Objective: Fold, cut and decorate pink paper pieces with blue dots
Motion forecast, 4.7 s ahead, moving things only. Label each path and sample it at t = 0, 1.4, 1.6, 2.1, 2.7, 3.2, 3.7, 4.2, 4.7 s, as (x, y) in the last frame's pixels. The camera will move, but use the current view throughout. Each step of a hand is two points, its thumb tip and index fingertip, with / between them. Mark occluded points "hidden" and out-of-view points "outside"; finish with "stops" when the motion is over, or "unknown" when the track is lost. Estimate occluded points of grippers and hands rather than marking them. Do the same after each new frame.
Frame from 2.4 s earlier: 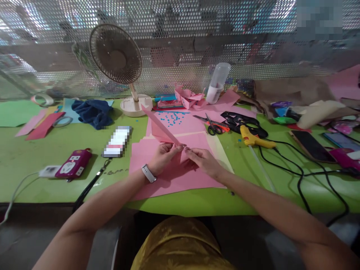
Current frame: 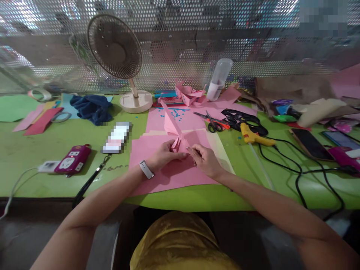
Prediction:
folded pink paper piece: (174, 130) (176, 132) (179, 130) (192, 126) (183, 130) (184, 132) (175, 134) (178, 139) (178, 138)
left hand: (190, 155)/(185, 148) (188, 156)/(184, 147) (186, 156)/(182, 143) (185, 148)/(189, 147) (169, 134)/(166, 136) (160, 125)/(164, 130) (174, 134)/(174, 137) (180, 144)/(178, 146) (180, 144)/(179, 147)
right hand: (187, 148)/(194, 158) (188, 149)/(193, 158) (190, 147)/(194, 156) (192, 144)/(194, 153) (203, 137)/(200, 141) (204, 133)/(205, 146) (186, 153)/(184, 149) (189, 163)/(176, 161) (187, 163)/(179, 162)

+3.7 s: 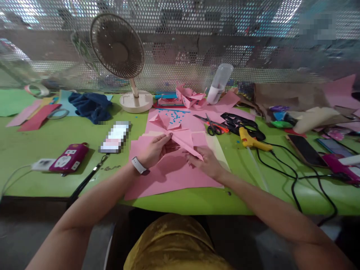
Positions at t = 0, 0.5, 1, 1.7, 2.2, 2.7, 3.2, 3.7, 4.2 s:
left hand: (174, 135)/(174, 139) (180, 146)/(178, 148) (180, 146)/(179, 149) (183, 149)/(187, 147) (184, 151)/(189, 149) (184, 151)/(189, 151) (181, 146)/(184, 148) stops
right hand: (185, 155)/(183, 151) (188, 165)/(175, 163) (186, 166)/(178, 164) (188, 154)/(188, 147) (186, 153)/(186, 146) (187, 152)/(186, 146) (195, 151)/(197, 141) (187, 150)/(192, 154) (187, 151)/(188, 156)

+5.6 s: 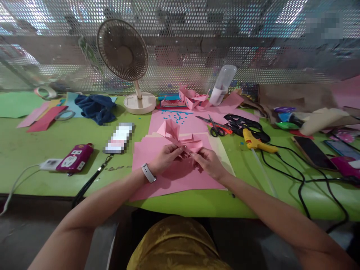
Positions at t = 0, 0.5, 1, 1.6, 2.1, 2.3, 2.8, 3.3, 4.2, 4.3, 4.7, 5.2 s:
folded pink paper piece: (179, 140) (180, 140) (180, 140) (180, 140) (180, 140) (177, 138) (178, 140) (177, 142) (179, 144) (177, 143) (185, 135) (192, 131)
left hand: (187, 147)/(188, 154) (187, 146)/(187, 153) (187, 147)/(188, 153) (187, 145)/(189, 152) (187, 147)/(187, 154) (185, 145)/(184, 152) (189, 151)/(188, 155) (192, 154)/(191, 163) (194, 162)/(191, 173) (193, 162)/(192, 172) (192, 154)/(187, 161) (180, 139)/(183, 150)
right hand: (190, 153)/(193, 159) (191, 153)/(193, 159) (190, 153)/(193, 159) (191, 151)/(189, 158) (195, 146)/(191, 156) (198, 145)/(196, 158) (191, 151)/(196, 157) (194, 148)/(196, 159) (189, 157)/(195, 167) (190, 156)/(196, 166) (191, 152)/(193, 161) (186, 156)/(190, 165)

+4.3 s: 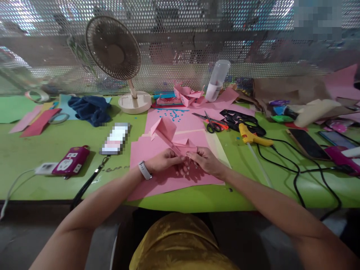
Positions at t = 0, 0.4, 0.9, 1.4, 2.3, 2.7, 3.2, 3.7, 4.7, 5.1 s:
folded pink paper piece: (173, 141) (180, 132) (187, 128) (187, 129) (190, 156) (188, 151) (185, 143) (179, 140) (178, 143) (178, 143)
left hand: (189, 159)/(188, 169) (187, 151)/(184, 159) (175, 137)/(180, 148) (176, 136)/(178, 149) (172, 146)/(181, 142) (167, 146)/(174, 143) (166, 140)/(170, 138) (161, 137)/(162, 133) (161, 138)/(162, 139) (162, 138)/(162, 138)

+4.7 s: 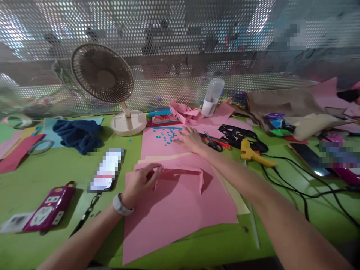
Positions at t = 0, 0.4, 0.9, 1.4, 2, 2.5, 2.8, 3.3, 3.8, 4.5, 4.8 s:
folded pink paper piece: (180, 173) (180, 173) (179, 174) (180, 174) (178, 184) (180, 192) (175, 165) (194, 174) (193, 177) (191, 173) (188, 173)
yellow hot glue gun: (251, 154) (251, 154) (251, 154) (251, 154) (248, 153) (249, 151) (245, 149) (234, 141) (227, 145) (230, 142) (231, 142)
left hand: (161, 170)/(162, 169) (162, 170)/(161, 167) (160, 169)/(161, 167) (162, 174)/(162, 167) (161, 168)/(164, 156) (179, 184)/(168, 195) (169, 178)/(167, 183) (183, 182)/(186, 186) (182, 184)/(181, 166) (172, 170)/(172, 174) (172, 170)/(170, 173)
right hand: (175, 141)/(179, 132) (189, 132)/(186, 131) (181, 134)/(180, 132) (192, 135)/(191, 136) (258, 163)/(255, 151) (258, 161)/(256, 148) unknown

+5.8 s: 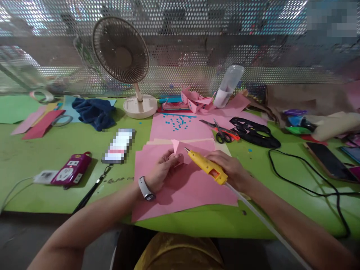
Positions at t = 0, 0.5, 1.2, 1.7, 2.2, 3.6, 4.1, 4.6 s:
folded pink paper piece: (187, 151) (187, 152) (187, 151) (187, 152) (187, 151) (194, 151) (192, 149) (191, 149)
yellow hot glue gun: (207, 167) (205, 166) (204, 166) (204, 166) (203, 167) (257, 141) stops
right hand: (209, 172)/(203, 163) (207, 171)/(202, 162) (209, 172)/(204, 163) (208, 172)/(203, 163) (207, 171)/(203, 163) (211, 121)/(211, 122) (186, 123)/(185, 122) (182, 123)/(183, 120)

